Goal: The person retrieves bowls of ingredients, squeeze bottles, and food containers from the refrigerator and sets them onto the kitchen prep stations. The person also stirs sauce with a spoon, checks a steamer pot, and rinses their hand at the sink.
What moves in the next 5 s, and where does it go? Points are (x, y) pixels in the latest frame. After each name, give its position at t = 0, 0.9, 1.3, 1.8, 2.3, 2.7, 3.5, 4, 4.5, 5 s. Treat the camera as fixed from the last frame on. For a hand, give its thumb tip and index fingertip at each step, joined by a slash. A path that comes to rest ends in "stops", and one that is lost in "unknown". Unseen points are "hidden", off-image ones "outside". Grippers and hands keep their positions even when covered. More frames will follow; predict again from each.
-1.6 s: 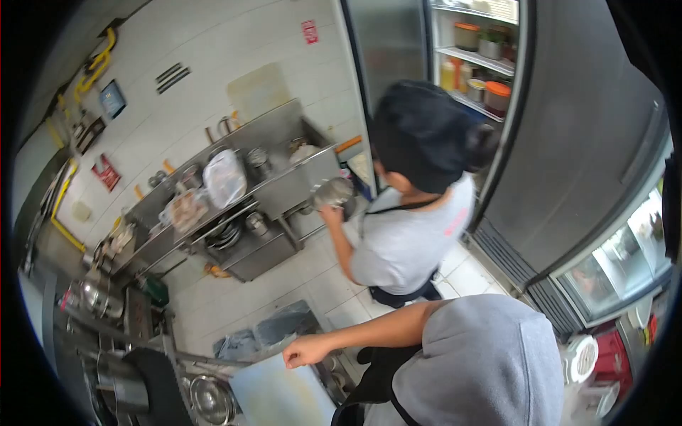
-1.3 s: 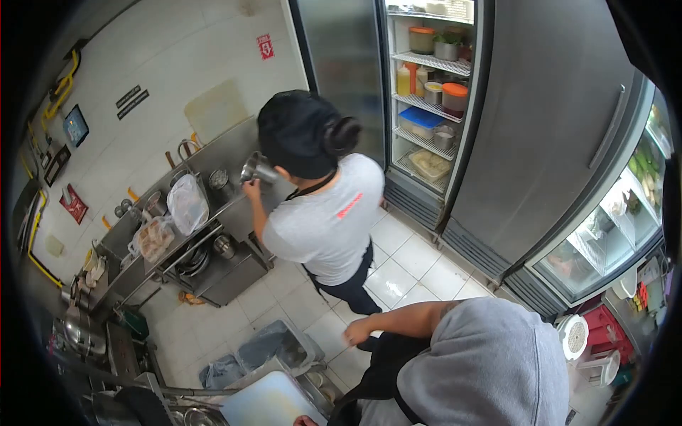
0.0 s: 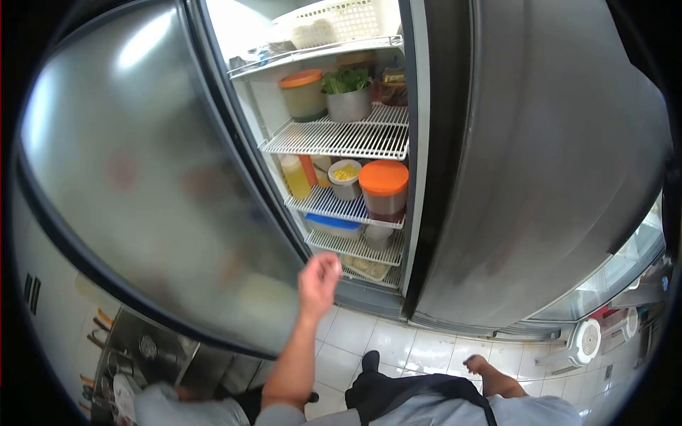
metal pot of leafy greens: (347, 98) (330, 110) (308, 130) (440, 266) (489, 402) outside hidden hidden hidden hidden
left hand: (336, 265)/(337, 261) (327, 112)/(314, 115) (286, 147)/(279, 140) (404, 283)/(406, 264) (452, 390)/(481, 378) (441, 362)/(453, 354) (529, 410)/(527, 407) outside outside unknown
right hand: (464, 372)/(462, 365) (431, 364)/(432, 367) (392, 258)/(403, 242) (411, 308)/(437, 294) (453, 422)/outside outside unknown

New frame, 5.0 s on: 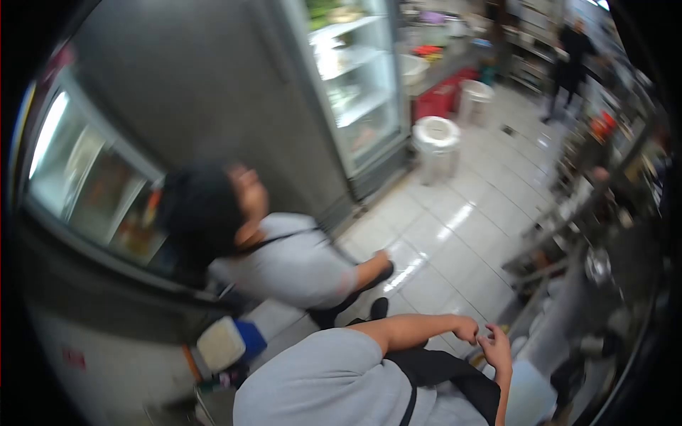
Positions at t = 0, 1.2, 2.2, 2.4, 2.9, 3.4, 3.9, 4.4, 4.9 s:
fogged glass refrigerator door: (101, 186) (106, 216) (101, 295) (94, 292) stops
small white bowl of yellow pieces: (156, 211) (156, 211) (156, 211) (156, 211) (156, 211) (155, 214) (147, 230) (166, 285) (206, 336)
small metal pot of brown sauce: (164, 219) (164, 219) (164, 219) (164, 219) (164, 219) (163, 223) (158, 239) (181, 292) (237, 337)
metal spoon: hidden hidden (136, 223) (136, 223) (138, 225) (140, 227) (131, 245) (154, 303) (220, 358)
left hand: (473, 345)/(468, 339) (135, 198)/(135, 200) (135, 342)/(137, 340) (152, 274)/(152, 274) (141, 217)/(148, 217) (148, 225)/(151, 222) (139, 244)/(141, 238) (166, 298)/(162, 296) (228, 344)/(223, 351)
right hand: (480, 339)/(489, 326) (379, 328)/(385, 326) (173, 226)/(167, 214) (164, 221)/(156, 209) (162, 238)/(161, 225) (150, 208)/(157, 206) (146, 225)/(152, 222) (156, 270)/(158, 271) (193, 327)/(192, 326)

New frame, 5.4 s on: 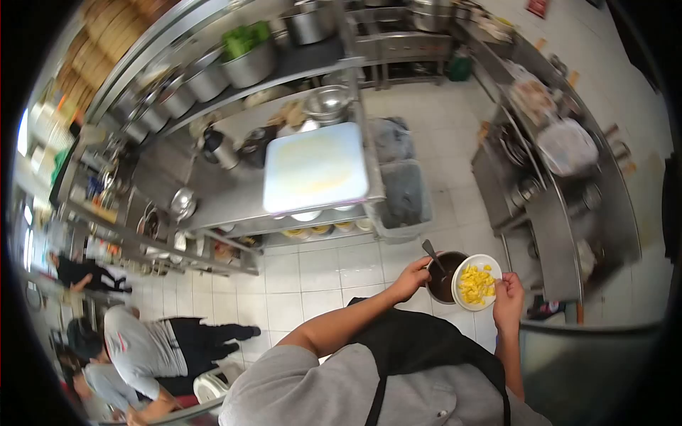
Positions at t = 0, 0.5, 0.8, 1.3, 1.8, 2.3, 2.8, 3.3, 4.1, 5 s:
small white bowl of yellow pieces: (477, 282) (378, 173) (311, 168) (222, 183) (204, 175) (197, 174) stops
small metal pot of brown sauce: (445, 277) (318, 211) (259, 217) (206, 241) (182, 230) (209, 182) (331, 226) (426, 270) (508, 195) (520, 110)
metal spoon: (434, 257) (286, 202) (230, 213) (179, 241) (155, 227) (180, 176) (282, 186) (409, 235) (511, 152) (528, 74)
left hand: (427, 277)/(439, 257) (301, 223)/(299, 208) (251, 230)/(242, 218) (196, 251)/(191, 245) (169, 239)/(167, 233) (189, 191)/(195, 176) (291, 189)/(299, 196) (407, 219)/(408, 229) (500, 152)/(499, 156) (515, 83)/(515, 84)
right hand: (497, 281)/(495, 279) (396, 162)/(395, 164) (324, 156)/(324, 157) (229, 175)/(233, 177) (210, 173)/(214, 175) (205, 170)/(216, 167) (337, 222)/(351, 221) (443, 277)/(453, 280) (529, 193)/(529, 200) (534, 102)/(532, 106)

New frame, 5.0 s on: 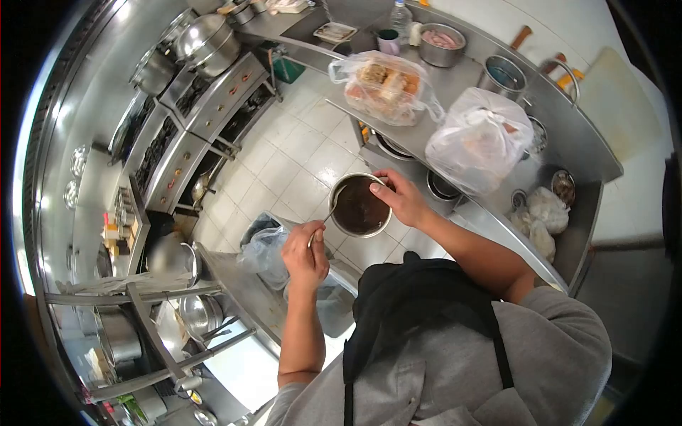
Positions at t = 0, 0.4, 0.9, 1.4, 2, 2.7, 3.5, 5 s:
small metal pot of brown sauce: (360, 206) (295, 173) (246, 110) (214, 68) (208, 49) (235, 17) (241, 11) (200, 27)
metal spoon: (323, 223) (282, 194) (230, 124) (204, 73) (203, 50) (236, 18) (246, 9) hidden
domed steel steamer lid: (200, 38) (200, 38) (200, 38) (200, 38) (200, 38) (201, 35) (185, 20) (173, 15)
left hand: (317, 229)/(319, 225) (268, 198)/(276, 196) (239, 126)/(242, 129) (205, 78)/(210, 81) (202, 52)/(205, 56) (192, 17)/(189, 14) (171, 13)/(171, 10) (159, 14)/(159, 12)
right hand: (375, 187)/(375, 179) (302, 159)/(311, 152) (254, 101)/(263, 101) (223, 61)/(228, 63) (223, 38)/(228, 42) (246, 15)/(249, 15) (253, 8)/(254, 8) (214, 9)/(218, 9)

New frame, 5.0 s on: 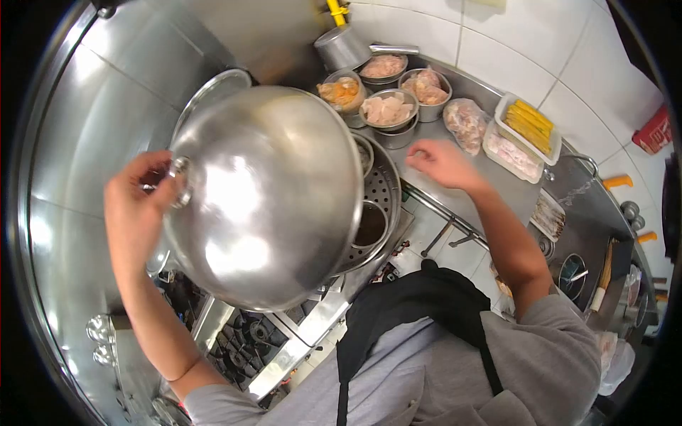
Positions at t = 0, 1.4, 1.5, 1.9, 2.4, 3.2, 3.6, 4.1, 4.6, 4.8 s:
domed steel steamer lid: (261, 197) (476, 192) (584, 205) (584, 205) (584, 205) hidden hidden hidden hidden hidden
left hand: (173, 179)/(169, 160) (396, 151)/(387, 125) (499, 174)/(492, 149) (590, 186)/(589, 187) (589, 200)/(585, 201) (582, 200)/(576, 204) (547, 181)/(546, 188) (552, 176)/(553, 181) (561, 182)/(561, 188) (587, 185)/(584, 186)
right hand: (409, 162)/(414, 159) (580, 197)/(580, 194) (584, 211)/(584, 207) (573, 323)/(573, 324) (488, 391)/(486, 393) (492, 386)/(489, 386) (450, 386)/(446, 386) (485, 380)/(482, 381) (463, 382)/(460, 382) (473, 380)/(470, 380)

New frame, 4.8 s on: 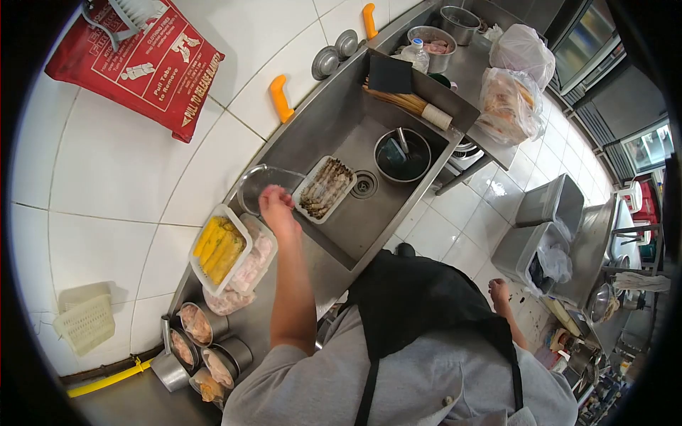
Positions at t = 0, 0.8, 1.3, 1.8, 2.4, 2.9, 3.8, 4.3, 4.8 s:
left hand: (273, 189)/(276, 188) (237, 189)/(256, 179) (241, 190)/(260, 179) (282, 189)/(291, 183) (294, 181)/(301, 177) (301, 191)/(303, 194) (587, 97)/(584, 94) (598, 102)/(595, 97) (547, 103)/(542, 103)
right hand: (491, 282)/(491, 282) (490, 282)/(489, 282) (489, 281)/(488, 281) (487, 284)/(486, 284) (492, 307)/(490, 308) (528, 276)/(526, 277) (576, 180)/(574, 183) (562, 227)/(560, 230) (601, 134)/(599, 136)

